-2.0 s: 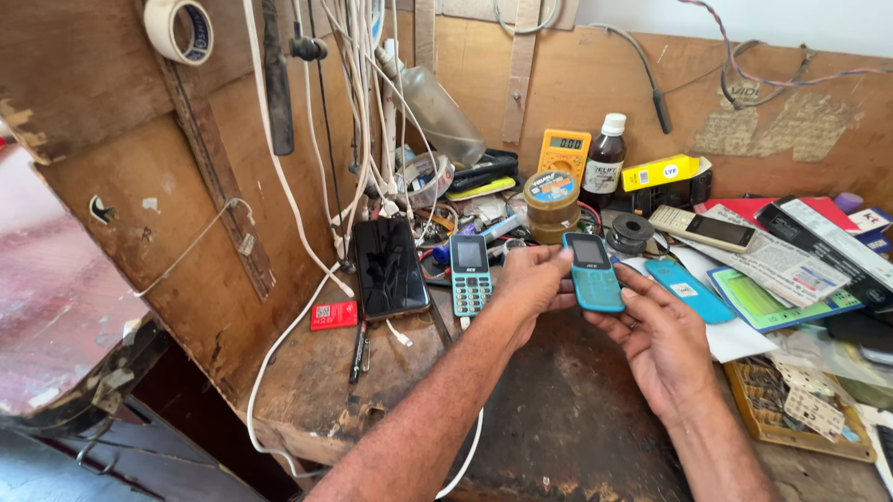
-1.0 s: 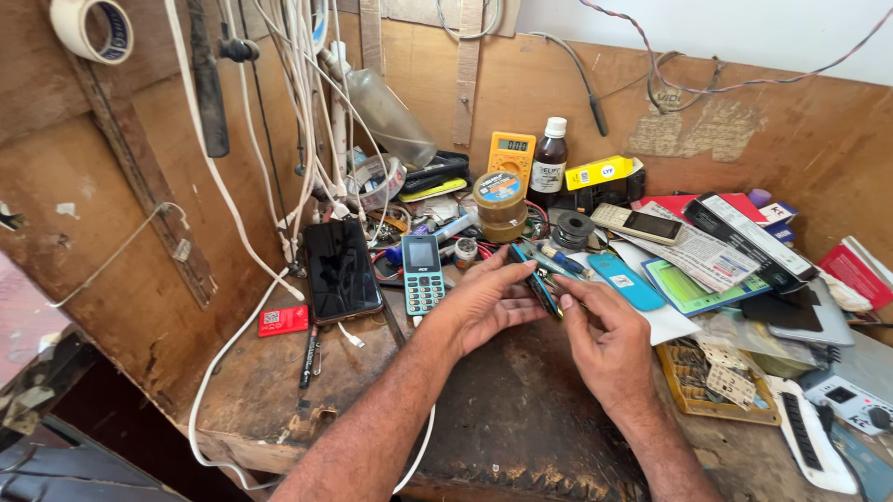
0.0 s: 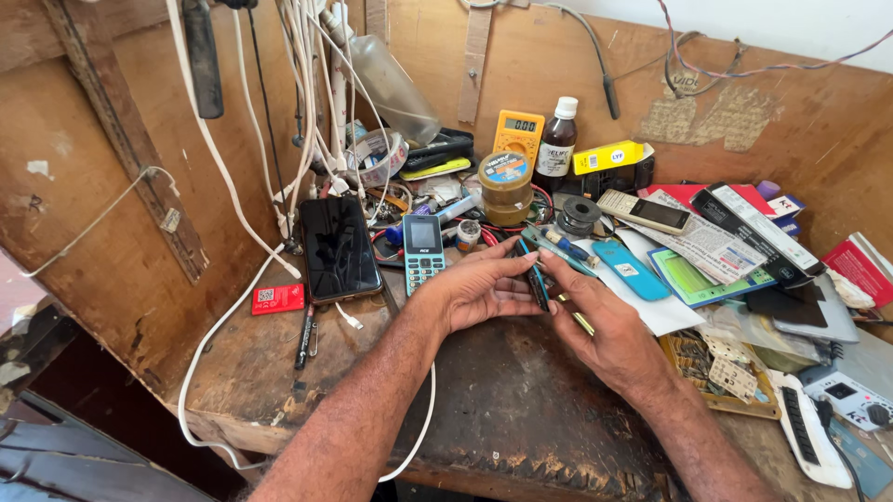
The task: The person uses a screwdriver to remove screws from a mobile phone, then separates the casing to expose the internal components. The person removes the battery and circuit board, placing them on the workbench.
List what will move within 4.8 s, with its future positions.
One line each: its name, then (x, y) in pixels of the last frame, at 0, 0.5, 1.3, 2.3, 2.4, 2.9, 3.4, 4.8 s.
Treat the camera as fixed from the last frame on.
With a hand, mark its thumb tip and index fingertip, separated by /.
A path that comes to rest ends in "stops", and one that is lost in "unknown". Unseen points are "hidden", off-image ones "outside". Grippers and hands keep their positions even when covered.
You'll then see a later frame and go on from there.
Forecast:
left hand: (527, 257)/(534, 238) (530, 260)/(529, 236) (531, 264)/(523, 227) (525, 258)/(514, 225) (522, 257)/(514, 226) (521, 263)/(514, 227) (528, 279)/(516, 227) (536, 282)/(529, 232)
right hand: (551, 311)/(547, 253) (550, 297)/(542, 269) (555, 301)/(550, 285) (547, 292)/(547, 276) (543, 284)/(546, 272) (533, 266)/(530, 256) (534, 262)/(530, 248) (525, 246)/(524, 235)

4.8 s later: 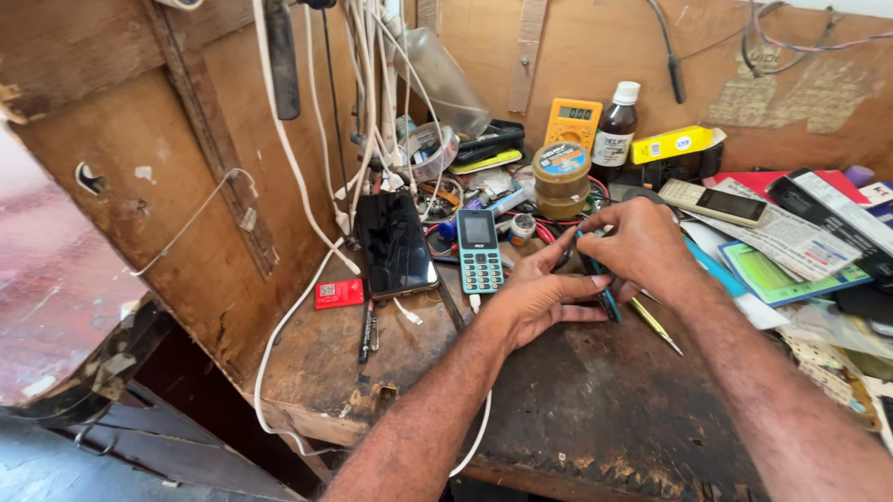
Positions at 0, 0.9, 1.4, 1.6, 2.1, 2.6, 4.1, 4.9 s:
black keypad phone body with circuit board: (593, 276) (594, 271) (592, 273) (590, 276) (590, 276) (592, 272) (570, 256) (581, 273)
teal phone front casing: (600, 278) (603, 265) (622, 249) (643, 235) (679, 237) (675, 246) (702, 247) (702, 247)
left hand: (600, 282)/(591, 228) (595, 281)/(575, 220) (592, 285)/(580, 223) (583, 292)/(582, 234) (585, 284)/(586, 250) (586, 285)/(588, 252) (587, 282)/(565, 236) (593, 293)/(573, 247)
right hand: (588, 243)/(587, 231) (592, 281)/(604, 263) (613, 269)/(616, 258) (640, 260)/(638, 243) (666, 267)/(686, 234) (654, 279)/(682, 247) (643, 283)/(650, 274) (599, 285)/(621, 261)

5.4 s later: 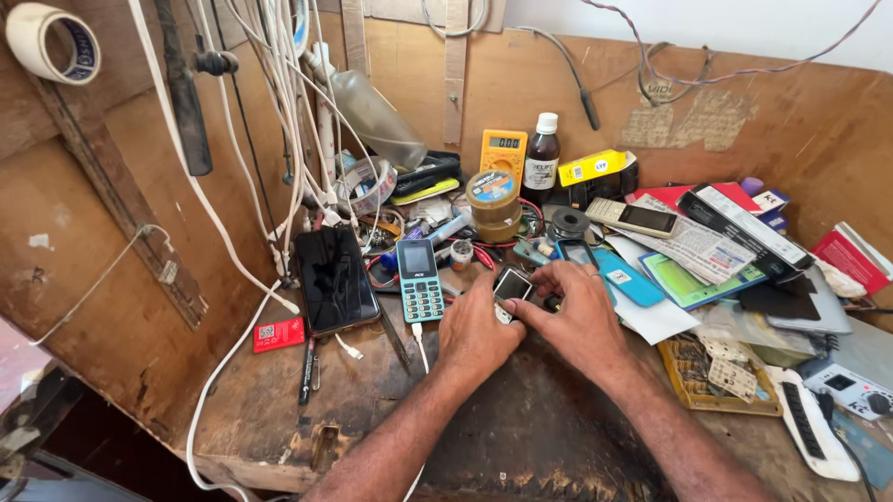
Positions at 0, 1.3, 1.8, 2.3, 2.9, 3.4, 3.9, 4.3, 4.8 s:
black keypad phone body with circuit board: (508, 297) (506, 310) (506, 314) (496, 317) (496, 315) (495, 310) (513, 311) (522, 303) (529, 307)
left hand: (512, 324)/(495, 282) (511, 332)/(490, 297) (517, 343)/(495, 293) (487, 342)/(499, 299) (480, 345)/(494, 294) (481, 338)/(493, 291) (492, 342)/(511, 290) (487, 329)/(503, 286) (508, 328)/(505, 297)
right hand: (511, 315)/(535, 290) (506, 326)/(530, 299) (518, 307)/(531, 287) (514, 354)/(516, 333) (509, 367)/(510, 340) (526, 333)/(531, 323) (548, 303)/(550, 288) (538, 279)/(536, 274) (550, 285)/(548, 276)

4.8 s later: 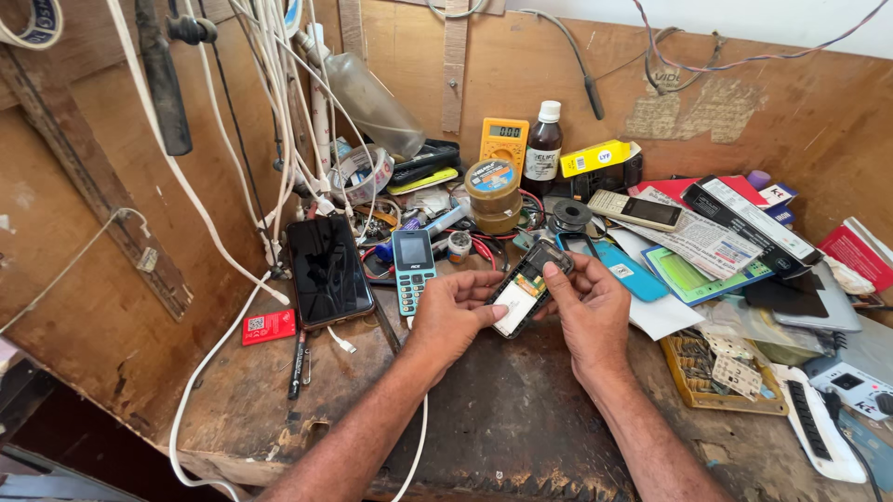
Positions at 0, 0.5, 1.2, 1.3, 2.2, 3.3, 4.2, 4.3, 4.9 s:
black keypad phone body with circuit board: (527, 289) (526, 287) (525, 287) (525, 286) (532, 268) (534, 270) (529, 274) stops
left hand: (506, 310)/(502, 279) (496, 307)/(502, 282) (494, 305)/(500, 282) (494, 305)/(500, 283) (489, 276)/(483, 251) (494, 277)/(489, 240) stops
right hand: (549, 266)/(548, 257) (547, 266)/(547, 257) (548, 268)/(547, 255) (548, 269)/(549, 252) (561, 268)/(574, 240) (561, 271)/(571, 246) (557, 273)/(564, 248) (557, 272)/(563, 248) unknown

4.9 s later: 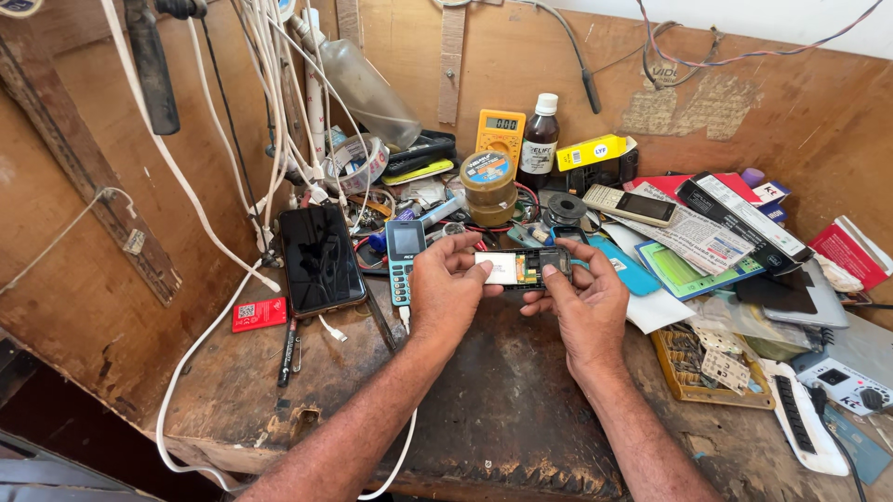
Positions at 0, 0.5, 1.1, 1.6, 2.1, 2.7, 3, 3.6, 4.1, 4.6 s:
black keypad phone body with circuit board: (522, 268) (522, 267) (517, 265) (538, 259) (532, 247) (529, 249) (532, 258) (504, 286) (506, 285) (506, 268)
left hand: (487, 263)/(481, 236) (486, 249)/(487, 235) (456, 236)/(460, 215) (508, 272)/(492, 219) (532, 267)/(501, 221) (543, 266)/(483, 203) (532, 276)/(484, 225) (488, 294)/(491, 280) (505, 301)/(495, 285) (500, 279)/(497, 272)

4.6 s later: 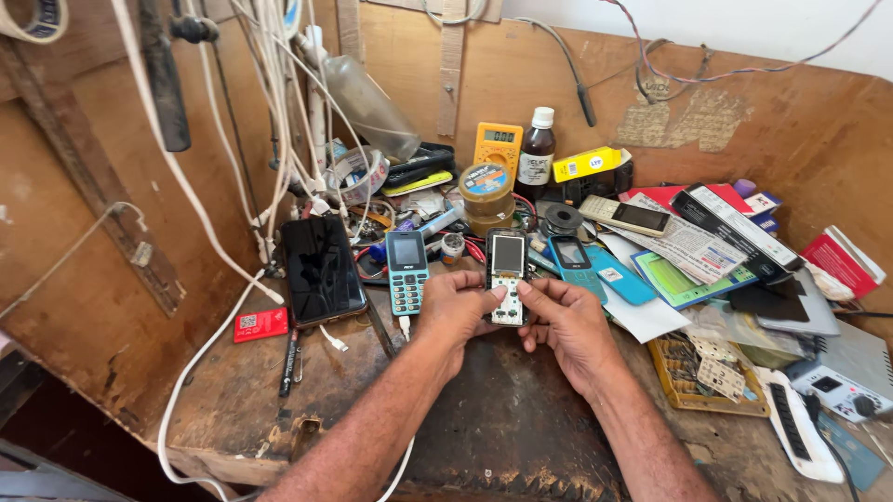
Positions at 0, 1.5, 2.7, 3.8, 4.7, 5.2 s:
yellow-green precision screwdriver: hidden (559, 309) (575, 276) (578, 282) (590, 277) (563, 280)
left hand: (502, 289)/(499, 283) (500, 303)/(497, 291) (502, 293)/(498, 281) (503, 292)/(503, 282) (492, 273)/(503, 276) (508, 269)/(518, 273)
right hand: (525, 288)/(517, 295) (565, 321)/(583, 324) (547, 277)/(557, 273) (562, 274)/(555, 278) (568, 274)/(560, 276) (548, 274)/(541, 298)

